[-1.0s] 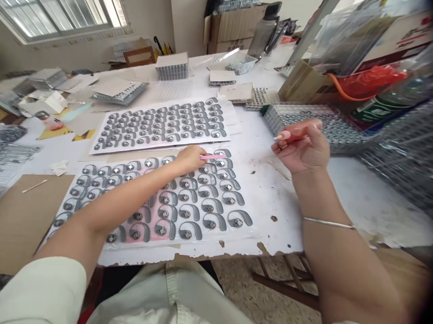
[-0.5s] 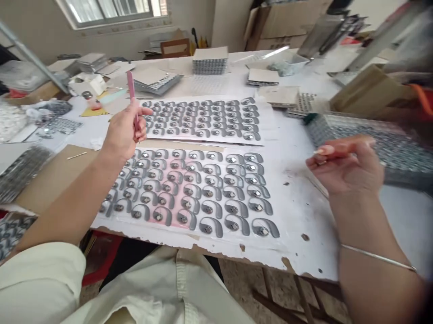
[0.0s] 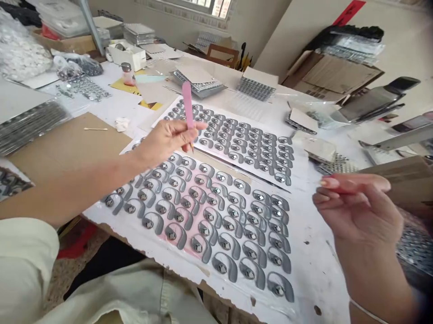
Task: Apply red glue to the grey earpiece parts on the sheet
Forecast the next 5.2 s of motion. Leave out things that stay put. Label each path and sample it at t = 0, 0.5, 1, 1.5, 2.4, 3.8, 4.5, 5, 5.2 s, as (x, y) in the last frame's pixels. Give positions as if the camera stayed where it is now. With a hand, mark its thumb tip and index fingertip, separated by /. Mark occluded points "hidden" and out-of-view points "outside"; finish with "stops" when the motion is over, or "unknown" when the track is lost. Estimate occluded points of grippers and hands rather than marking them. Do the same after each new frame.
pink pick tool: (189, 113) (202, 165) (191, 164) (208, 186) (208, 204) (208, 205) (207, 207) (209, 201) (208, 201)
red glue squeeze bottle: (356, 184) (278, 155) (285, 160) (268, 168) (257, 174) stops
left hand: (204, 133)/(209, 134) (215, 165)/(221, 163) (202, 164)/(208, 163) (215, 176)/(221, 180) (218, 187)/(222, 187) (218, 187)/(222, 188) (217, 189)/(220, 190) (220, 184)/(220, 186) (220, 184)/(220, 186)
right hand: (350, 180)/(342, 190) (287, 150)/(270, 162) (281, 156)/(273, 164) (264, 167)/(266, 164) (248, 170)/(251, 169) (242, 172)/(244, 172) (244, 171)/(246, 172) stops

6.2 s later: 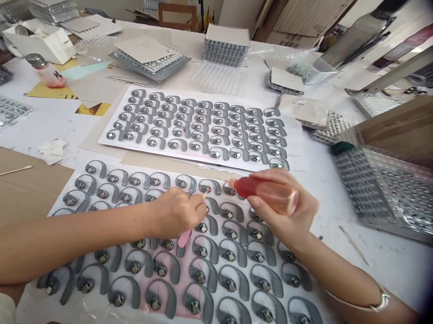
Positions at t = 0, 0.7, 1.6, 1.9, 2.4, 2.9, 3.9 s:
pink pick tool: (187, 235) (185, 234) (186, 233) (186, 231) (185, 228) (186, 214) (186, 199)
red glue squeeze bottle: (264, 193) (248, 200) (242, 210) (241, 213) (245, 210) stops
left hand: (199, 207)/(199, 207) (199, 207)/(196, 208) (197, 207)/(200, 206) (197, 209)/(197, 207) (194, 208)/(198, 205) (195, 201)/(197, 202) (197, 198)/(200, 202)
right hand: (248, 193)/(257, 176) (234, 198)/(242, 187) (229, 206)/(232, 196) (227, 212)/(231, 198) (231, 207)/(237, 196) (231, 208)/(236, 196) (230, 208)/(233, 196)

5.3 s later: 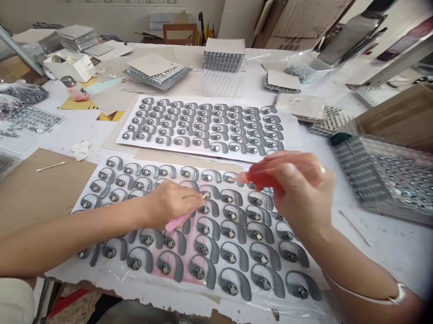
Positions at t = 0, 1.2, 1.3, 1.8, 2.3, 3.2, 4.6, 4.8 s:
pink pick tool: (181, 219) (202, 205) (202, 205) (203, 204) (202, 203) (202, 204) (187, 243) (186, 242)
red glue squeeze bottle: (284, 171) (239, 193) (241, 192) (243, 192) (233, 192) (230, 191) (237, 194) (235, 193)
left hand: (198, 204)/(202, 203) (200, 215)/(198, 215) (200, 217)/(198, 216) (199, 213)/(201, 211) (199, 216)/(197, 217) (197, 216)/(199, 215) stops
right hand: (272, 164)/(269, 166) (225, 193)/(232, 185) (228, 192)/(234, 182) (229, 192)/(236, 183) (219, 191)/(225, 184) (218, 191)/(224, 185) (223, 192)/(229, 185) (221, 191)/(228, 185)

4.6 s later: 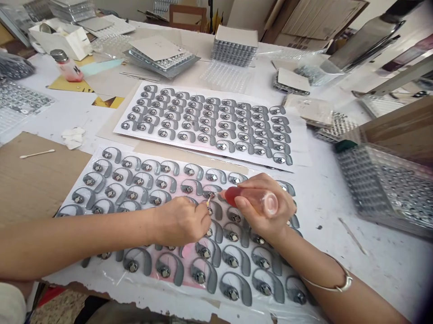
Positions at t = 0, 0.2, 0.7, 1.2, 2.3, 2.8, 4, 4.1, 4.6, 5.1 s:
pink pick tool: (189, 246) (189, 245) (188, 241) (187, 233) (189, 221) (191, 213) (191, 208) stops
red glue squeeze bottle: (250, 199) (247, 198) (248, 200) (248, 200) (298, 174) (262, 203) (257, 205) (255, 205) (257, 206) (256, 210)
left hand: (200, 216)/(203, 216) (199, 215)/(202, 216) (200, 213)/(201, 216) (196, 208)/(195, 215) (196, 207)/(199, 209) (204, 206)/(207, 210) (204, 204)/(206, 209) stops
right hand: (234, 195)/(241, 188) (231, 194)/(240, 188) (230, 195)/(239, 188) (231, 196)/(240, 193) (283, 168)/(279, 166) (249, 203)/(255, 193) (244, 203)/(247, 199) (244, 203)/(246, 199) (245, 204)/(247, 199) (244, 209)/(248, 200)

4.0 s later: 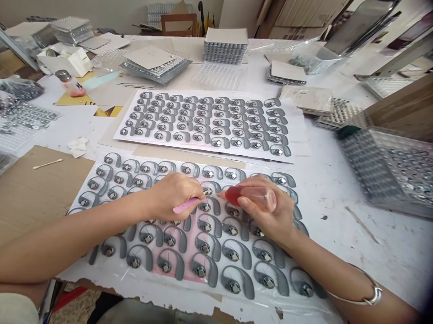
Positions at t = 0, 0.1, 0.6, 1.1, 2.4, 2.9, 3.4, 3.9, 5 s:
pink pick tool: (187, 204) (187, 205) (188, 203) (187, 202) (186, 198) (187, 201) (183, 227) (178, 261) (181, 266)
red glue squeeze bottle: (250, 197) (249, 197) (250, 197) (249, 201) (240, 209) (325, 166) (348, 187) (244, 208) (231, 212)
right hand: (238, 196)/(240, 192) (238, 196)/(240, 191) (239, 197)/(240, 192) (238, 201)/(241, 192) (230, 210)/(233, 197) (322, 158)/(295, 160) (363, 168)/(309, 190) (225, 206)/(232, 199) (215, 210)/(221, 204)

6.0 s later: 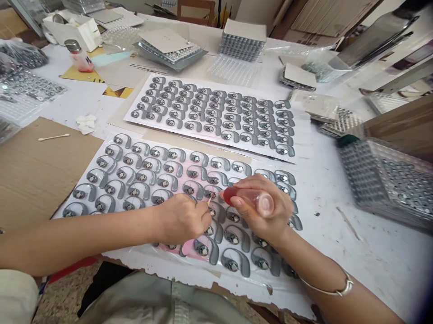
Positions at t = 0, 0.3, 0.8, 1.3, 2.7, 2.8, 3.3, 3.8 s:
pink pick tool: (189, 244) (189, 244) (189, 232) (189, 216) (189, 213) (189, 213) (189, 213) (191, 207)
red glue squeeze bottle: (247, 199) (247, 199) (303, 178) (291, 229) (244, 224) (244, 225) (236, 233) (237, 234)
left hand: (201, 213)/(202, 215) (201, 213)/(203, 215) (194, 208)/(199, 212) (199, 206)/(201, 209) (197, 204)/(201, 207) stops
right hand: (231, 196)/(238, 191) (232, 196)/(239, 192) (292, 171)/(288, 165) (278, 228)/(285, 212) (230, 217)/(242, 209) (230, 217)/(242, 210) (221, 222)/(233, 214) (222, 224)/(234, 215)

